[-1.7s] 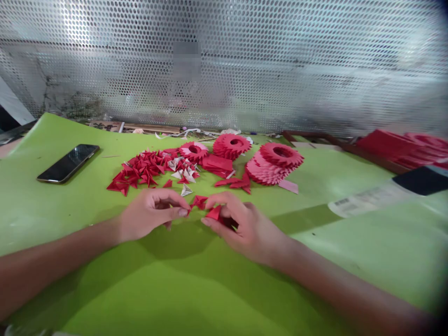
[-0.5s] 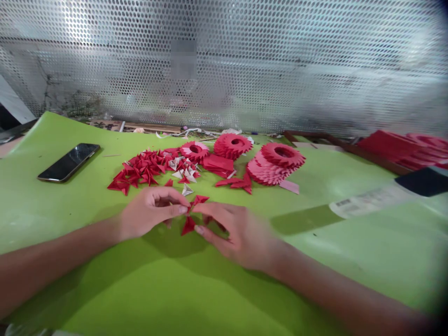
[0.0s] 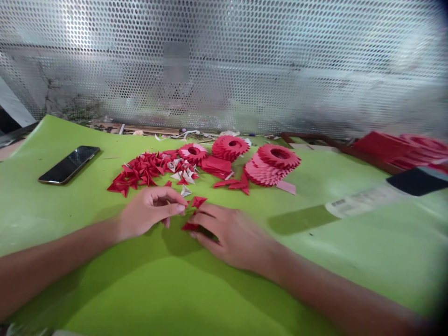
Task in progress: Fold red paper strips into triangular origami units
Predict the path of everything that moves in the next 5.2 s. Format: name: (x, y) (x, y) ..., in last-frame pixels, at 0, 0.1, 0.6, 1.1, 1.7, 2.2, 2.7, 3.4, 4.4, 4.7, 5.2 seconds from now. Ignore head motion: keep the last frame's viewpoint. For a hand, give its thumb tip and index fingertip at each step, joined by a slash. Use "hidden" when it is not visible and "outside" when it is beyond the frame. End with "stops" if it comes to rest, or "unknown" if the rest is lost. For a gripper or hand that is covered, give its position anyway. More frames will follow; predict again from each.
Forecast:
red origami unit stack: (186, 204) (186, 204) (186, 203) (186, 205) (186, 206) (184, 209) (185, 212) (181, 209) (187, 208) (193, 219) (192, 220)
red triangular paper unit: (190, 227) (192, 223) (199, 217) hidden hidden hidden (197, 218) (203, 224) (208, 212) (204, 220) (200, 220)
left hand: (186, 209)/(184, 208) (186, 209)/(184, 209) (185, 208)/(185, 207) (185, 209)/(184, 209) (184, 206)/(188, 206) (187, 217)/(188, 205) (189, 217)/(187, 214) (182, 202)/(185, 204) (186, 209)/(191, 207) (190, 218)/(189, 221) (192, 220)/(190, 224)
right hand: (192, 233)/(190, 226) (192, 230)/(190, 222) (201, 212)/(200, 217) (200, 206)/(203, 209) (201, 211)/(192, 202) (203, 208)/(199, 209) (195, 222)/(191, 218) (201, 226)/(199, 227) (205, 212)/(199, 210) (208, 221)/(201, 222) (206, 226)/(202, 223)

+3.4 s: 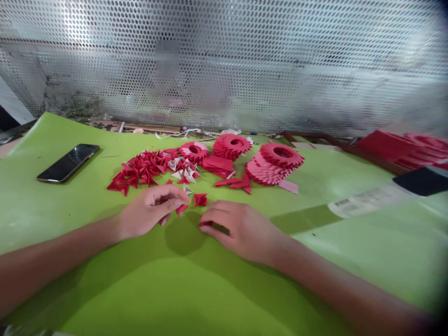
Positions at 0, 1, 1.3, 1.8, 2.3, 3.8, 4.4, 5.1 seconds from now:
red origami unit stack: (182, 208) (188, 208) (194, 219) (193, 220) (194, 221) (193, 232) (191, 228) (190, 228)
red triangular paper unit: (204, 224) (210, 212) (205, 220) (201, 220) (201, 221) (208, 226) (198, 229) (196, 229)
left hand: (183, 201)/(186, 203) (187, 209)/(192, 206) (192, 218)/(190, 221) (194, 220)/(191, 224) (192, 221)/(191, 225) (191, 231)/(188, 234) (189, 226)/(188, 230) (189, 226)/(188, 230)
right hand: (202, 226)/(200, 227) (207, 212)/(200, 210) (210, 221)/(203, 222) (208, 227)/(204, 223) (207, 224)/(203, 222) (207, 228)/(202, 224) (207, 234)/(203, 232) (208, 232)/(202, 232)

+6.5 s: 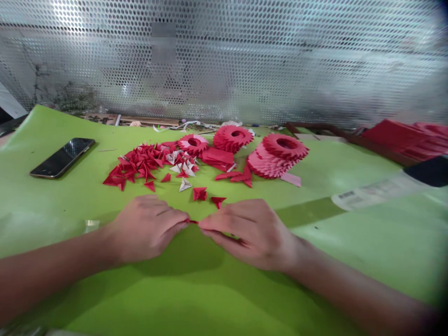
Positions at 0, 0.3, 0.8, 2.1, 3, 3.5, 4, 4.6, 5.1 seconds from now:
red origami unit stack: (190, 221) (190, 220) (190, 220) (193, 219) (192, 219) (190, 217) (192, 222) (189, 214) (190, 203)
red triangular paper unit: (218, 201) (218, 201) (218, 201) (218, 201) (218, 201) (218, 201) (218, 201) (218, 197) (215, 192)
left hand: (189, 220)/(186, 224) (187, 219)/(186, 223) (188, 220)/(185, 223) (184, 216)/(179, 226) (190, 221)/(182, 218) (190, 216)/(184, 226) (193, 220)/(178, 227) (189, 215)/(197, 211) (189, 204)/(193, 205)
right hand: (205, 229)/(201, 226) (204, 228)/(200, 225) (199, 224)/(197, 224) (202, 218)/(202, 225) (199, 212)/(202, 227) (205, 204)/(203, 214) (216, 185)/(211, 184) (212, 199)/(214, 201) (208, 199)/(202, 190)

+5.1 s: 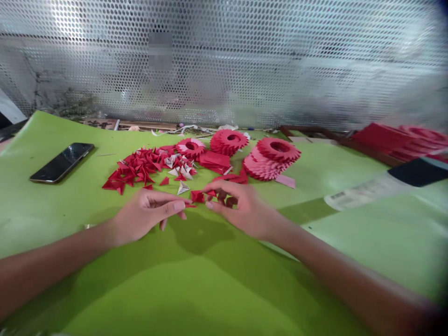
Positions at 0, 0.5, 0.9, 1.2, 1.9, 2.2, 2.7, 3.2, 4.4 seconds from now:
red origami unit stack: (188, 205) (184, 213) (185, 217) (188, 220) (189, 210) (187, 214) (188, 216) (188, 220) (189, 222)
red triangular paper unit: (211, 194) (212, 205) (212, 215) (212, 214) (220, 211) (216, 208) (209, 203) (203, 223) (200, 227)
left hand: (186, 207)/(191, 208) (188, 223)/(188, 212) (190, 222)/(192, 217) (188, 225)/(195, 217) (188, 215)/(194, 214) (186, 218)/(193, 221) (187, 221)/(191, 221) (191, 225)/(192, 225) (190, 224)/(194, 225)
right hand: (205, 202)/(199, 193) (204, 203)/(208, 216) (191, 216)/(195, 228) (193, 215)/(194, 225) (218, 201)/(215, 212) (212, 201)/(210, 210) (203, 206)/(205, 209) (208, 225)/(205, 221) (207, 229)/(203, 229)

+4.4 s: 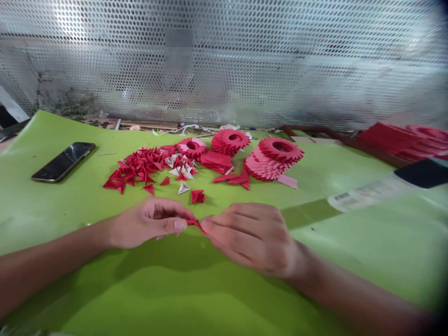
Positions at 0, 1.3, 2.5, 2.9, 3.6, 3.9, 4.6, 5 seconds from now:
red origami unit stack: (190, 222) (189, 226) (180, 210) (179, 206) (181, 204) (180, 204) (179, 223) (181, 219)
red triangular paper unit: (197, 198) (197, 198) (206, 200) (213, 200) (209, 196) (210, 193) (212, 197) (214, 210)
left hand: (191, 225)/(195, 225) (197, 235)/(196, 222) (188, 220)/(190, 212) (184, 215)/(188, 210) (182, 212)/(188, 208) (181, 213)/(187, 208) (184, 232)/(192, 221) (187, 231)/(192, 223)
right hand: (207, 229)/(204, 230) (208, 201)/(202, 195) (199, 212)/(205, 207) (206, 201)/(201, 196) (207, 197)/(197, 193) (209, 192)/(200, 191) (209, 202)/(196, 193) (203, 212)/(198, 216)

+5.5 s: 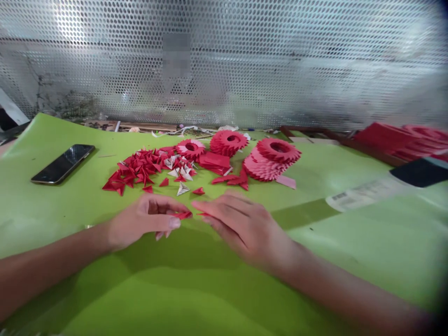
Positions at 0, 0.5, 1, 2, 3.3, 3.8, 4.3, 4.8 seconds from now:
red origami unit stack: (181, 216) (184, 218) (184, 219) (180, 229) (189, 222) (190, 224) (190, 223) (189, 217)
red triangular paper unit: (205, 215) (199, 217) (199, 221) (192, 230) hidden hidden hidden hidden
red triangular paper unit: (199, 191) (199, 191) (199, 191) (199, 191) (200, 196) (202, 192) (209, 198) (206, 204)
left hand: (184, 225)/(188, 219) (185, 228)/(188, 223) (187, 229)/(190, 221) (190, 244)/(194, 236) (190, 230)/(195, 225) (189, 230)/(195, 225) (189, 231)/(194, 227) (188, 222)/(193, 226)
right hand: (207, 217)/(191, 210) (202, 222)/(196, 216) (201, 222)/(198, 218) (200, 231)/(196, 232) (204, 194)/(202, 195) (208, 199)/(200, 201) (204, 200)/(198, 196) (203, 207)/(195, 203)

